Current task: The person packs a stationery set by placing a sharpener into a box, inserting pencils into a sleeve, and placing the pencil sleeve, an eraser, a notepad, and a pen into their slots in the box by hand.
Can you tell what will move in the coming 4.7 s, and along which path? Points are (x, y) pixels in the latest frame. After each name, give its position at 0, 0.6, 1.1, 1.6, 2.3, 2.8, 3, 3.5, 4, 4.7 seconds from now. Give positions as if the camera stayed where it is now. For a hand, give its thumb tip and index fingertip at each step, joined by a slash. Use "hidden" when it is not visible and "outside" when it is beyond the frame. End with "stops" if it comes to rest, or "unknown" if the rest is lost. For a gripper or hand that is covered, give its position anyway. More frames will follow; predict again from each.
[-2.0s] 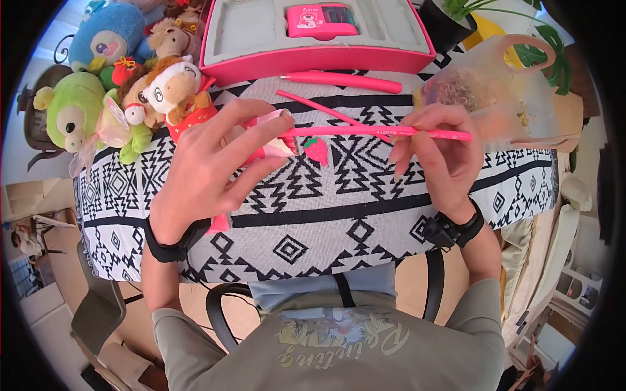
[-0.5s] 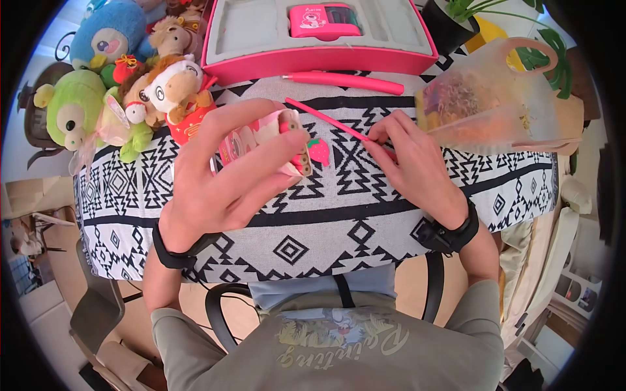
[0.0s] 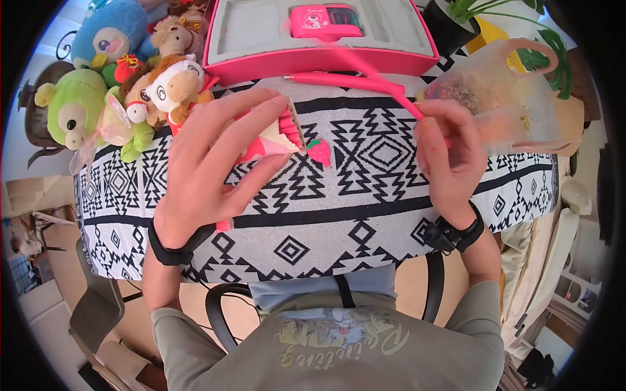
pink pencil: (387, 88) (360, 121) (356, 134) (341, 139) (315, 165) (340, 130) (432, 149) (417, 170) (394, 137) hidden
pink pencil sleeve: (262, 134) (260, 129) (265, 136) (260, 129) (260, 135) (260, 130) (281, 156) (296, 171) (287, 163) (280, 158)
left hand: (278, 153)/(285, 101) (275, 146)/(276, 82) (276, 153)/(291, 109) (275, 156)/(300, 117) (276, 164)/(306, 130) (276, 152)/(277, 85) (288, 171)/(298, 117) (310, 195)/(320, 151) (305, 184)/(306, 144) (295, 200)/(273, 110)
right hand: (420, 124)/(419, 101) (408, 145)/(413, 121) (402, 147)/(404, 116) (392, 149)/(387, 120) (361, 177)/(358, 160) (366, 180)/(367, 168) (380, 165)/(375, 156) (388, 172)/(379, 149) (404, 181)/(399, 109) (365, 193)/(350, 137)

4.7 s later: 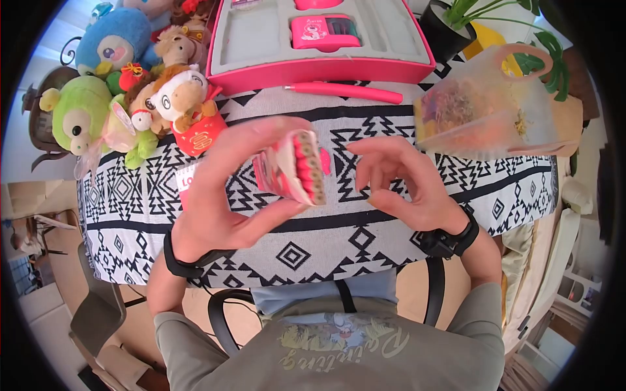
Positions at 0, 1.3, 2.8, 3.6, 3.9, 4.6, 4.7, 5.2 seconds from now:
pink pencil sleeve: (282, 168) outside (391, 9) (386, 5) (387, 5) (386, 5) (384, 3) outside
left hand: (296, 207)/(274, 123) (317, 181)/(329, 146) (330, 229)/(347, 215) (329, 230)/(343, 216) (329, 229)/(343, 215) (327, 230)/(341, 217) (325, 232)/(341, 220) (299, 232)/(327, 221)
right hand: (363, 200)/(349, 146) (406, 12)/outside (406, 45)/(408, 36) (393, 36)/(398, 19) (347, 20)/(381, 27) (342, 15)/(378, 19) (339, 16)/(371, 17) (312, 171)/(311, 151)

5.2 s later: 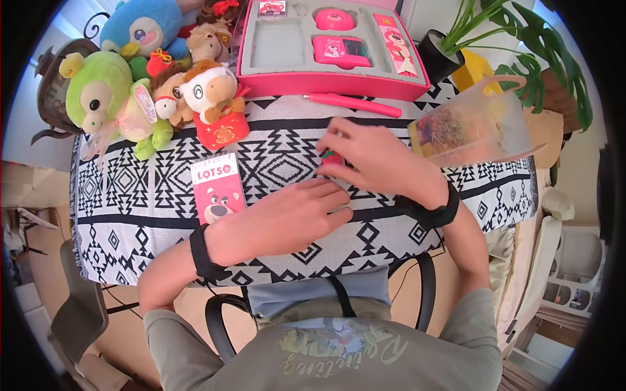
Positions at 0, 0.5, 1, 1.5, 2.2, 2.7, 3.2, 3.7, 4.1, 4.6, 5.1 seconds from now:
strawberry eraser: (333, 159) (335, 139) outside (304, 11) (300, 11) stops
Lotso spiral notepad: (219, 191) (219, 191) (219, 191) (219, 191) (219, 191) (219, 191) (207, 203) (229, 206) (258, 145) (307, 51) (275, 40)
left hand: (315, 224)/(343, 212) (244, 211)/(268, 172) (234, 214)/(253, 176) (240, 216)/(259, 187) (238, 212)/(249, 178) (232, 208)/(245, 173) (198, 188)/(195, 158) (237, 206)/(207, 173) (261, 116)/(241, 93) (340, 170)/(342, 165) (338, 171)/(341, 170)
right hand: (329, 168)/(330, 150) (332, 143)/(338, 130) outside (307, 0)/outside (320, 17)/(305, 10) (309, 13)/(304, 2) (254, 226)/(236, 209) (247, 200)/(247, 181) (272, 154)/(269, 114) (315, 28)/(326, 10) (284, 28)/(304, 18)

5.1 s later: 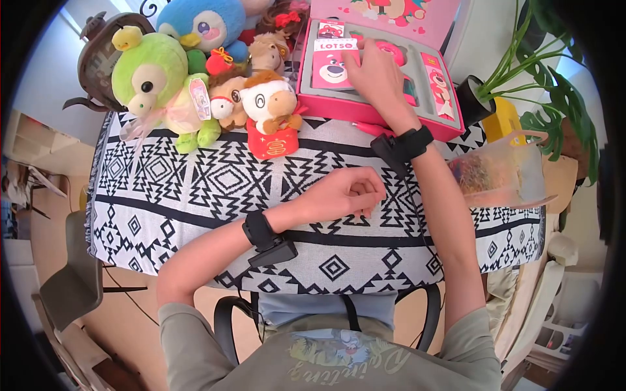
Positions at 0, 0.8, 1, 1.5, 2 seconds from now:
right hand: (344, 55)/(362, 47) (349, 57)/(358, 52) (370, 74)/(373, 64) (308, 84)/(320, 62) (325, 84)/(334, 62)

